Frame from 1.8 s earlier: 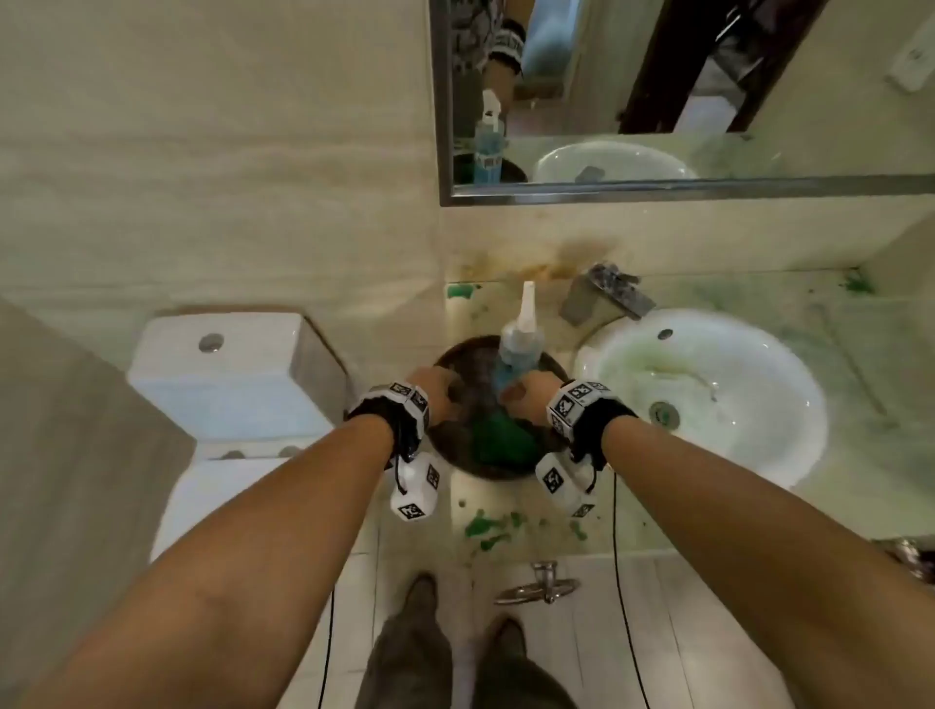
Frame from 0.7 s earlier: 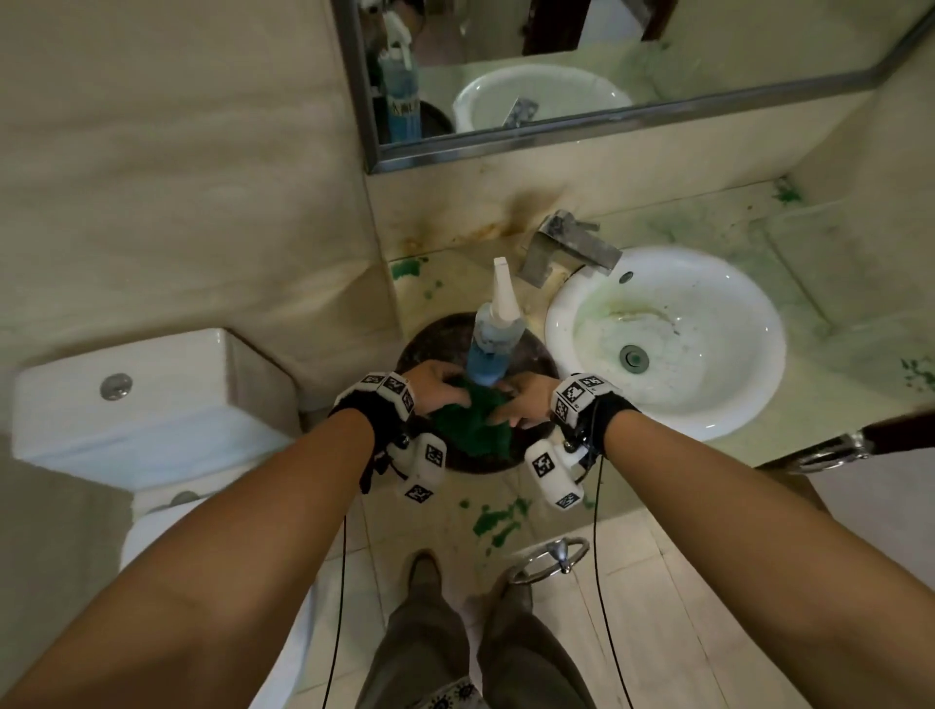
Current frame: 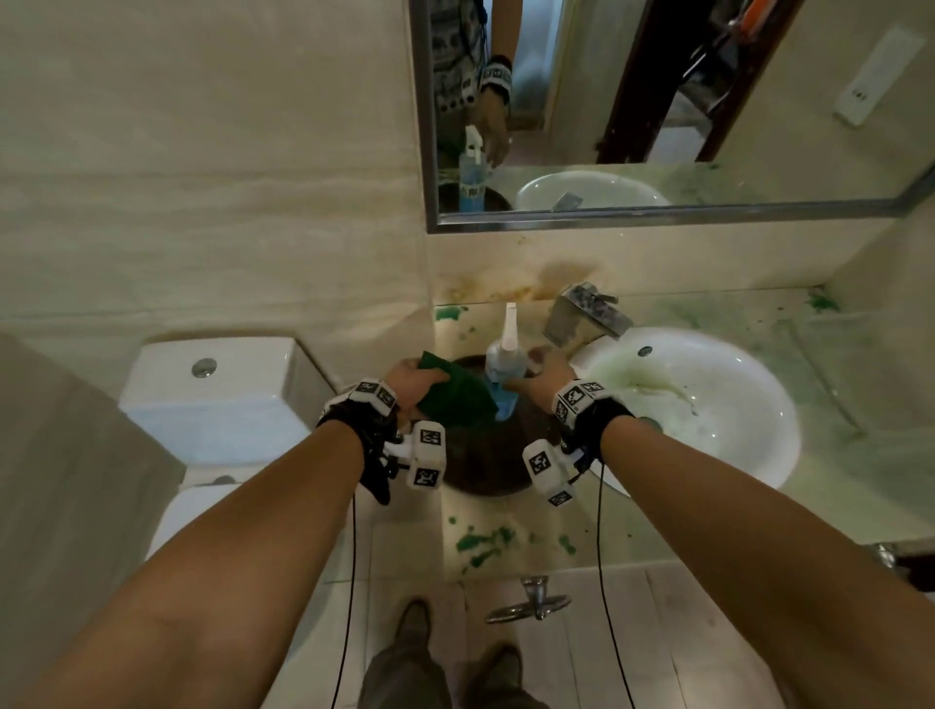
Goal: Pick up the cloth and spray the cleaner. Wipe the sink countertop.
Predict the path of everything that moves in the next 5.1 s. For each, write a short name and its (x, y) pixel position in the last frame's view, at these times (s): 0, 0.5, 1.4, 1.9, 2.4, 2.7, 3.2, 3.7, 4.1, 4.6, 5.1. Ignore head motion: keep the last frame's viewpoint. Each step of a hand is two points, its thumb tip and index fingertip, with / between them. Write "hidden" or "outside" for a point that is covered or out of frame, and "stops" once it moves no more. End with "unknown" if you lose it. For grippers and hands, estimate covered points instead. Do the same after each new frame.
green cloth: (457, 395) (439, 360) (434, 330) (430, 328) (427, 330) (424, 337) (434, 339) (463, 300) (537, 381) (569, 449) (552, 480)
spray bottle of blue cleaner: (505, 368) (501, 374) (501, 392) (509, 400) (510, 391) (515, 379) (520, 384) stops
left hand: (448, 375)/(443, 376) (428, 350)/(427, 357) (429, 304)/(439, 320) (424, 298)/(430, 316) (422, 303)/(427, 318) (423, 312)/(424, 327) (436, 311)/(435, 329) (450, 260)/(463, 278) (494, 342)/(497, 354) (560, 416)/(561, 415) (516, 445)/(514, 430)
right hand: (491, 383)/(523, 365) (490, 349)/(506, 332) (463, 353)/(468, 350) (466, 361)/(474, 354) (487, 356)/(489, 347) (490, 341)/(501, 332) (497, 367)/(535, 342) (506, 307)/(502, 288) (553, 370)/(559, 359) (565, 432)/(573, 425) (543, 481)/(557, 454)

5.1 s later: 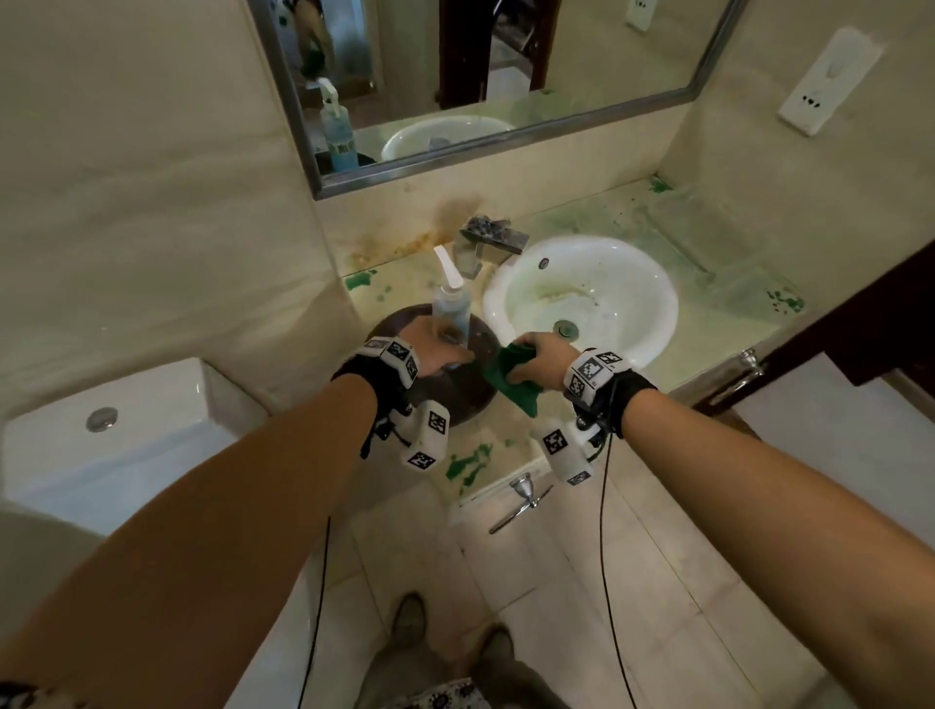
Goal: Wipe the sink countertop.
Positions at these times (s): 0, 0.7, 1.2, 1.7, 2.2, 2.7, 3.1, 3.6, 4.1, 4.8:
green cloth: (513, 374) (553, 406) (548, 414) (515, 435) (515, 429) (487, 435) (470, 465) (470, 433) (446, 453) (473, 458)
left hand: (474, 356)/(466, 346) (444, 428)/(451, 379) (417, 461)/(448, 395) (425, 461)/(450, 395) (424, 461)/(450, 395) (423, 461)/(449, 395) (423, 460)/(450, 393) (421, 459)/(449, 394) (420, 458)/(449, 393) (433, 465)/(449, 398)
right hand: (507, 376)/(509, 354) (552, 411)/(562, 400) (542, 427)/(555, 409) (510, 444)/(518, 426) (515, 434)/(521, 418) (484, 446)/(486, 424) (475, 468)/(464, 451) (469, 444)/(470, 426) (452, 459)/(442, 438) (477, 465)/(470, 448)

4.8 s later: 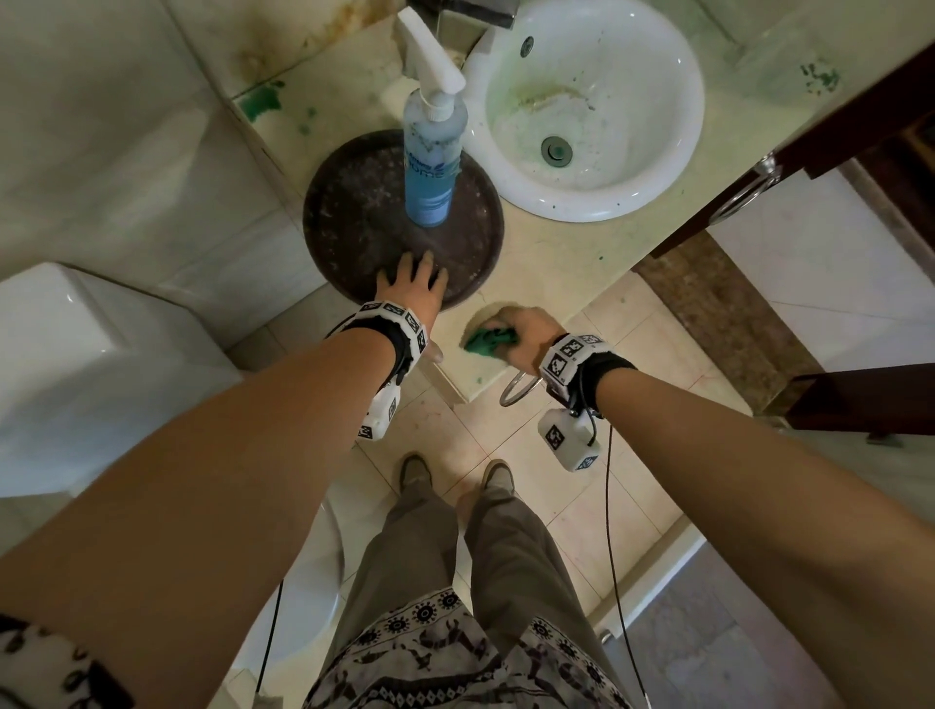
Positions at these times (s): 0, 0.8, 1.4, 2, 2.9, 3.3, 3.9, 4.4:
green cloth: (489, 341) (483, 371) (476, 388) (470, 307) (258, 137) (271, 97) (326, 83) (337, 112)
left hand: (439, 356)/(440, 269) (442, 359)/(442, 270) (437, 356)/(437, 280) (457, 331)/(453, 305) (229, 143)/(236, 135) (230, 87)/(257, 87) (289, 65)/(304, 65) (320, 93)/(321, 99)
right hand: (496, 349)/(481, 329) (492, 382)/(479, 358) (484, 399)/(472, 375) (465, 315)/(469, 288) (285, 171)/(283, 125) (328, 151)/(349, 129) (337, 187)/(364, 130) (340, 194)/(362, 130)

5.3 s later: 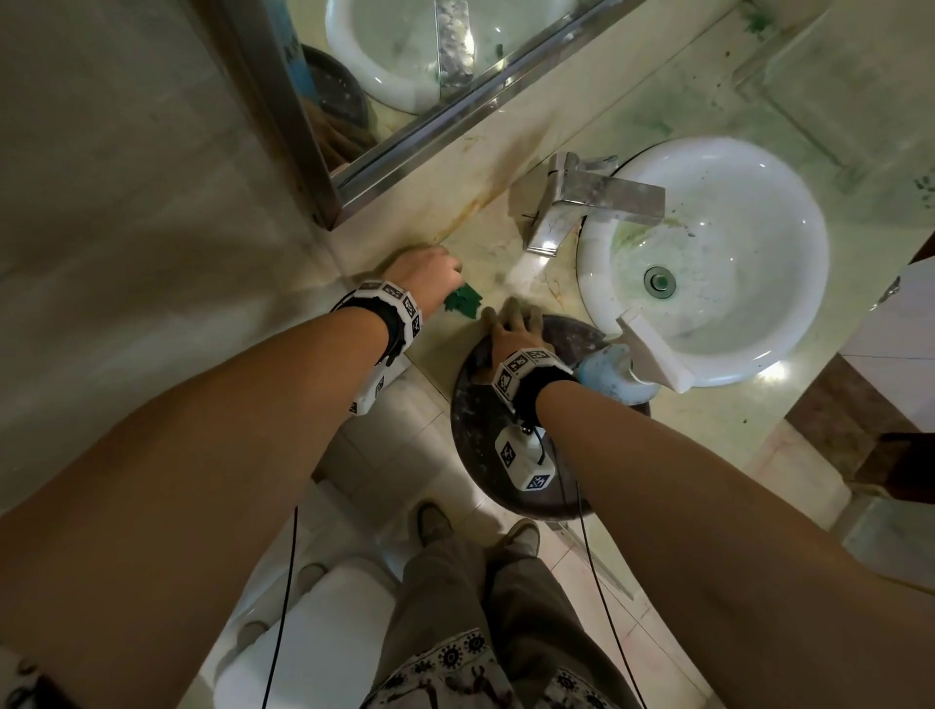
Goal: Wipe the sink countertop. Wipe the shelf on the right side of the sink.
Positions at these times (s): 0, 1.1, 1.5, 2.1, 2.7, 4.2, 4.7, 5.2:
green cloth: (462, 301) (460, 283) (430, 307) (413, 334) (425, 305) (394, 318) (457, 270) outside
left hand: (436, 284)/(448, 279) (439, 271)/(438, 270) (398, 307)/(414, 295) (383, 329)/(391, 322) (388, 310)/(397, 296) (379, 320)/(382, 308) (442, 277)/(450, 230) outside
right hand: (478, 383)/(485, 312) (481, 385)/(486, 311) (481, 383)/(486, 311) (474, 382)/(484, 311) (470, 379)/(484, 309) (467, 354)/(470, 305) (486, 319)/(468, 272) outside

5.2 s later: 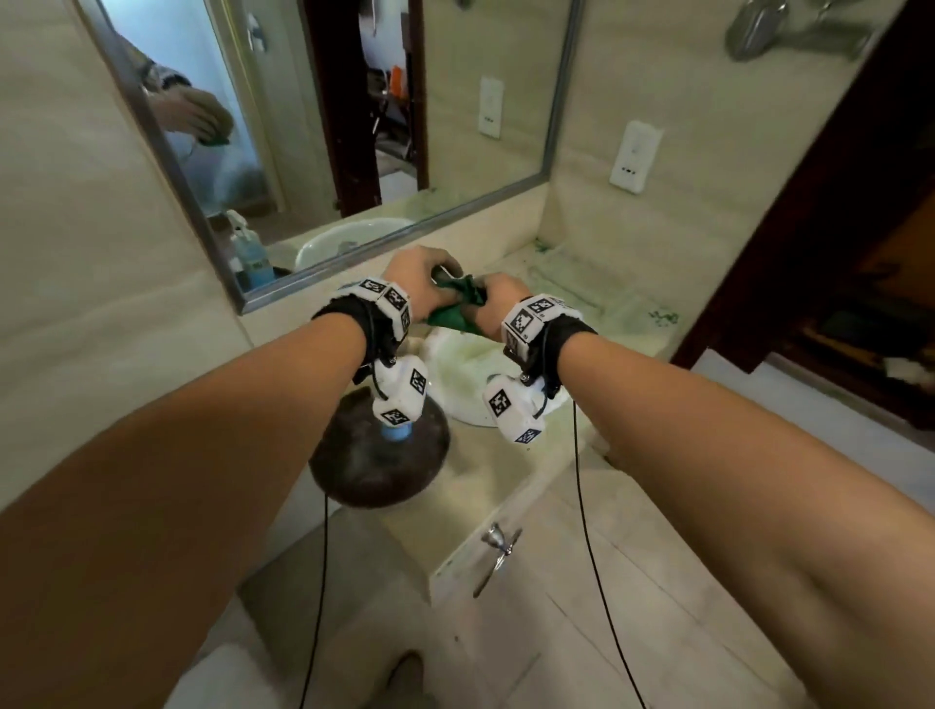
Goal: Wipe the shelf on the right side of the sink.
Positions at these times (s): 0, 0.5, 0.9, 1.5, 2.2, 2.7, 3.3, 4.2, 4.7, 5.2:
green cloth: (457, 301) (642, 321) (694, 302) (695, 290) (655, 302) (643, 301) (655, 315) (645, 304) (662, 312) (670, 320)
left hand: (460, 297)/(455, 279) (632, 305)/(634, 298) (681, 280)/(677, 274) (630, 282)/(628, 285) (622, 325)/(592, 310) (620, 345)/(583, 315) (627, 348)/(585, 313) stops
right hand: (465, 309)/(463, 307) (641, 319)/(638, 312) (698, 303)/(692, 297) (697, 289)/(702, 291) (664, 303)/(653, 299) (655, 295)/(644, 296) (665, 307)/(653, 310) (653, 299)/(655, 305) (672, 305)/(673, 312) (676, 317)/(673, 318)

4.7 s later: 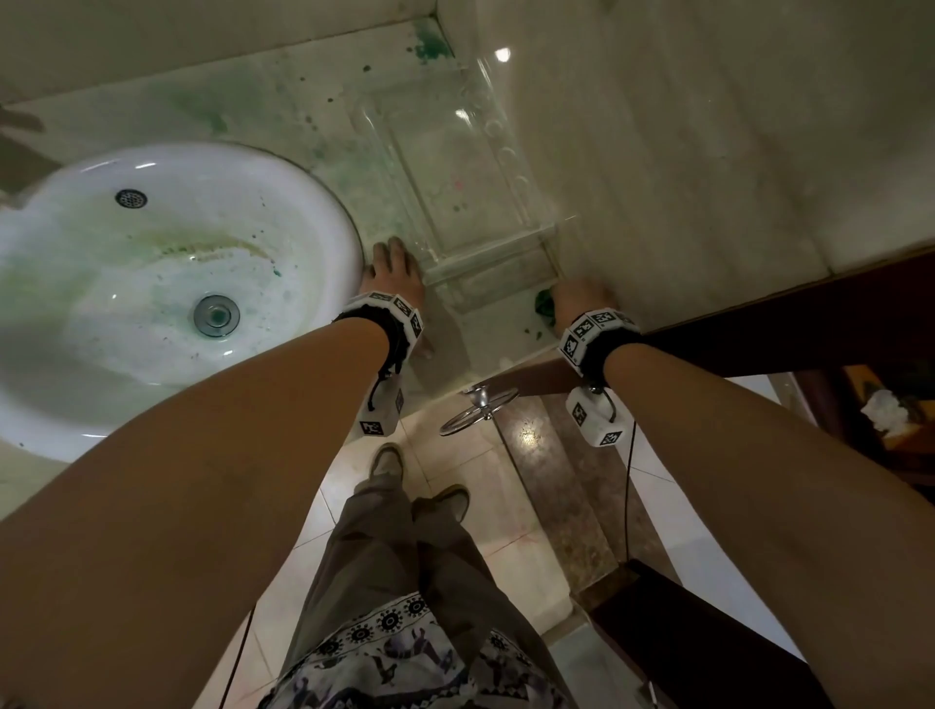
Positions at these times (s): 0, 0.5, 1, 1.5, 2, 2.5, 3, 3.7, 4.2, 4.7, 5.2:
green cloth: (545, 306) (551, 325) (540, 314) (543, 357) (557, 307) (562, 252) (487, 110) (365, 9) (418, 20) (433, 65) (438, 46)
left hand: (426, 356)/(401, 250) (430, 358)/(401, 250) (431, 356)/(402, 250) (426, 353)/(402, 251) (437, 306)/(425, 272) (536, 267)/(528, 203) (471, 135)/(461, 110) (340, 7)/(343, 12) (387, 18)/(396, 18) (422, 69)/(419, 71) (419, 52)/(431, 31)
right hand: (567, 303)/(567, 312) (559, 329)/(563, 320) (555, 322)/(549, 299) (557, 353)/(531, 346) (570, 311)/(545, 289) (576, 247)/(551, 227) (497, 110)/(491, 81) (435, 95)/(448, 70) (429, 127)/(446, 63) stops

